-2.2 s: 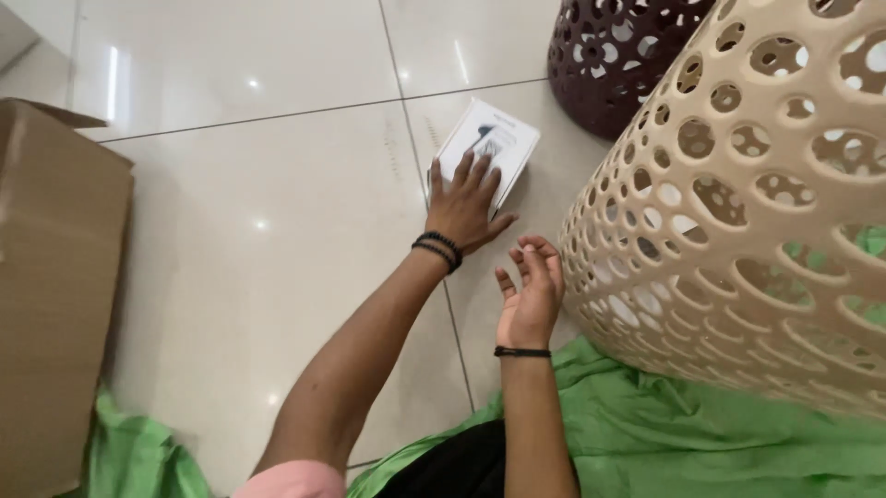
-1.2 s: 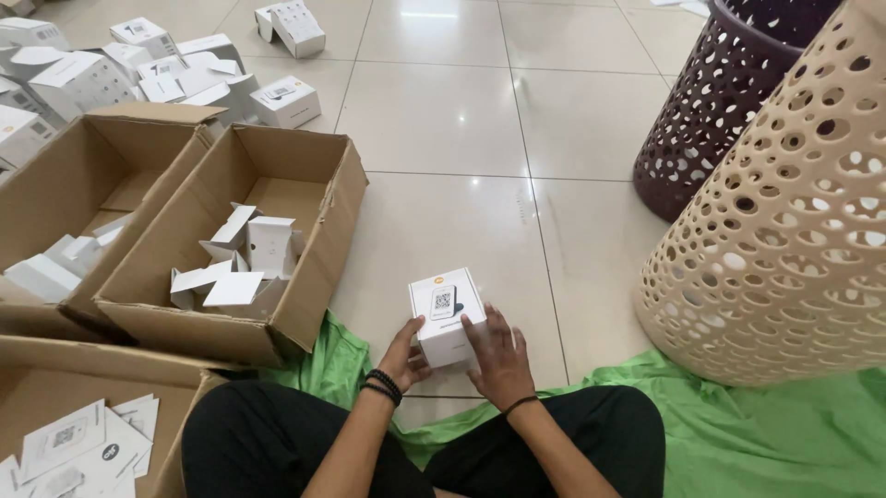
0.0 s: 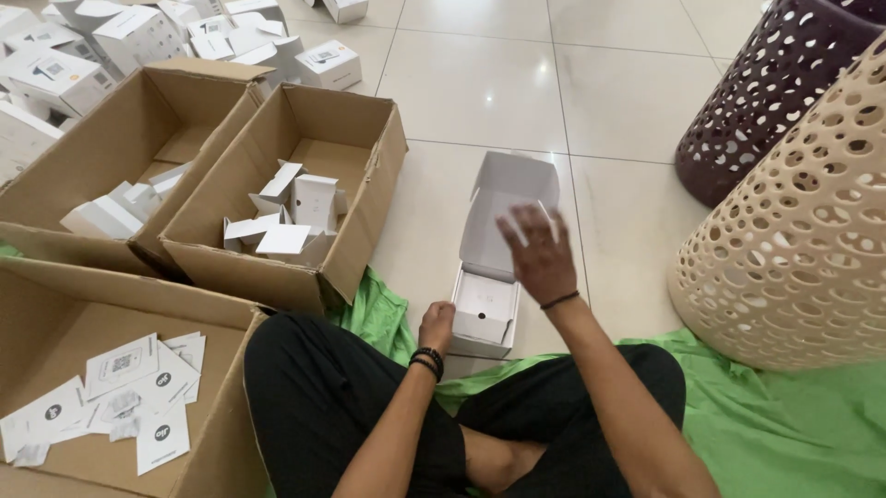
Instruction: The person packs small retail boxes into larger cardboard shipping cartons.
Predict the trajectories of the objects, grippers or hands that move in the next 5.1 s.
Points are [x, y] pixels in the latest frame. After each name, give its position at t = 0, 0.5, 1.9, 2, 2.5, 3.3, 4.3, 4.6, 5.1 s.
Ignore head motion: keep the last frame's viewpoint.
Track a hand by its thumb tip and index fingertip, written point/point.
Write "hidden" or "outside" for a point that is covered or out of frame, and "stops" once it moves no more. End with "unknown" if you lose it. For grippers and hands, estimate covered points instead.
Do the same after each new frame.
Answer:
white cardboard insert with hole: [485, 304] [480, 307] [235, 198] stops
folded white cardboard divider: hidden hidden [481, 309] [473, 299] [213, 267] [31, 360] [31, 360] [66, 335] [22, 230]
white QR code leaflets: hidden hidden hidden hidden hidden [478, 338] [152, 311] [96, 413] [96, 413]
left hand: [450, 304]/[451, 305] [461, 319]/[453, 314] [454, 295]/[444, 267] [463, 301]/[445, 265] [254, 283]/[167, 265] [458, 313]/[445, 279] [135, 299]/[121, 288] [86, 352]/[55, 346] [46, 257]/outside
right hand: [521, 239]/[503, 214] [487, 332]/[482, 290] [485, 332]/[483, 326] [479, 316]/[482, 305] [433, 309]/[431, 284] [469, 350]/[476, 312] [281, 307]/[280, 282] [117, 387]/[109, 362] [165, 360]/[157, 341]

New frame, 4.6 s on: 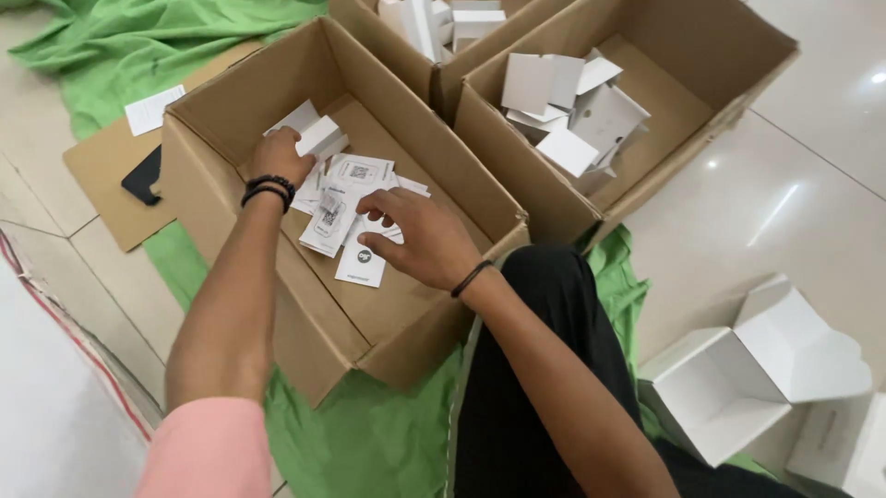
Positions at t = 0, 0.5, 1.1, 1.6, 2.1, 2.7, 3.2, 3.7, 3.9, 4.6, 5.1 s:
white retail box: [734, 380] [734, 380] [734, 380] [716, 358] [680, 374] [703, 372] outside hidden hidden hidden hidden
white retail box: [844, 445] [844, 445] [844, 445] [844, 445] [844, 445] [844, 445] [844, 445] [741, 359] [705, 336] [704, 360] [724, 376]
folded white cardboard divider: [310, 133] [337, 15] [408, 35] stops
left hand: [317, 159]/[299, 138] [345, 58]/[327, 11] [731, 242]/[726, 220] [716, 286]/[705, 293] [666, 311]/[666, 301] [731, 310]/[700, 280] [870, 198]/[859, 178] [708, 349]/[681, 314] [688, 330]/[673, 301] [722, 334]/[703, 310] [711, 297]/[703, 294]
right hand: [363, 241]/[365, 210] [407, 238]/[408, 213] [778, 353]/[800, 339] [794, 371]/[792, 359] [771, 381]/[766, 360] [855, 407]/[834, 391] outside [753, 403]/[817, 393] [725, 392]/[765, 371] [786, 398]/[759, 380] [831, 423]/[803, 396]

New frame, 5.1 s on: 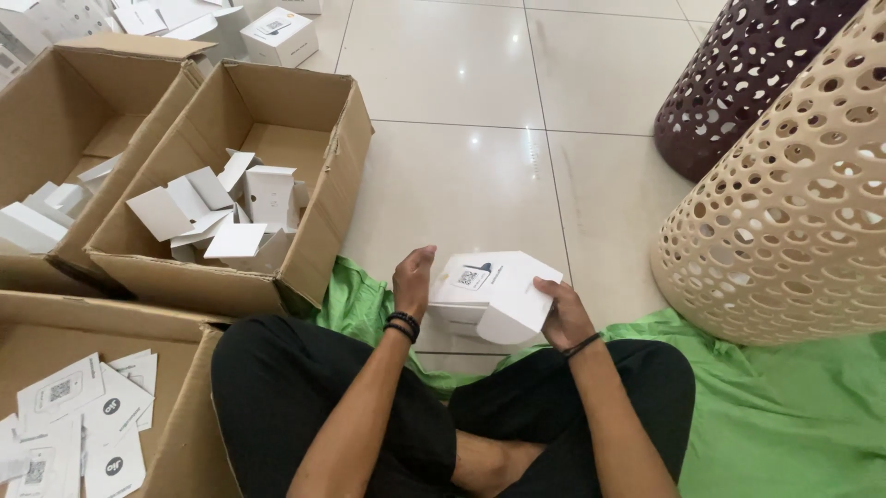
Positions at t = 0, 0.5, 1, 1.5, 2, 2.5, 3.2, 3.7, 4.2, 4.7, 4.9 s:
white retail box: [485, 295] [482, 250] [470, 281] [483, 282] [471, 283] [473, 313] [495, 298] [449, 284] [422, 271] [439, 281] [440, 281]
white cardboard insert with hole: hidden hidden hidden hidden [460, 301] [452, 283] [223, 186] stops
folded white cardboard divider: hidden hidden hidden hidden hidden hidden hidden [418, 214] [13, 158] [19, 228] [19, 228]
white QR code leaflets: hidden hidden hidden hidden hidden hidden hidden [373, 309] [373, 309] [429, 312] [448, 304]
left hand: [433, 252]/[436, 251] [476, 279]/[479, 265] [481, 275]/[468, 284] [478, 246]/[466, 252] [441, 274]/[438, 255] [428, 253]/[434, 269] [483, 306]/[493, 284] [415, 262]/[413, 257] [112, 183]/[46, 135] [438, 280]/[439, 274] [446, 293]/[448, 289]
right hand: [537, 279]/[524, 272] [502, 299]/[499, 265] [483, 319]/[482, 297] [476, 326]/[473, 306] [469, 318]/[474, 289] [465, 311]/[459, 259] [416, 276]/[406, 256] [473, 334]/[468, 315] [448, 321]/[442, 317] [458, 330]/[465, 329] [460, 333]/[469, 334]

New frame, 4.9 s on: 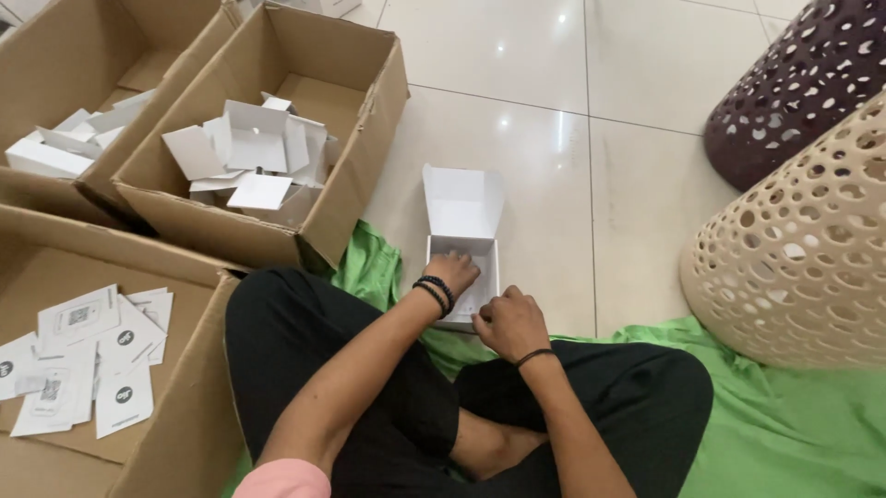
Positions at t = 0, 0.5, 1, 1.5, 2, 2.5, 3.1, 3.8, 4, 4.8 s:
white retail box: [462, 263] [467, 267] [457, 266] [457, 266] [452, 254] [465, 242] [469, 289] outside hidden hidden
white retail box: hidden hidden hidden [521, 196] [521, 196] [521, 196] [521, 196] [521, 196] [521, 196] [530, 221]
white QR code leaflets: [468, 288] [460, 298] [385, 236] [134, 321] stops
left hand: [464, 276]/[467, 271] [462, 282]/[459, 282] [385, 257]/[370, 237] [120, 288]/[5, 255] [410, 202]/[415, 207] [433, 226]/[429, 200] [467, 258]/[452, 229] [439, 93]/[443, 98] [487, 204]/[477, 189] [480, 227]/[484, 203]
right hand: [477, 319]/[486, 321] [477, 315]/[480, 305] [398, 251]/[399, 226] [220, 273]/[215, 230] [499, 219]/[502, 211] [500, 222]/[500, 204] [531, 256]/[532, 244] [543, 246]/[532, 244] [559, 243]/[552, 240] [562, 244]/[585, 240]

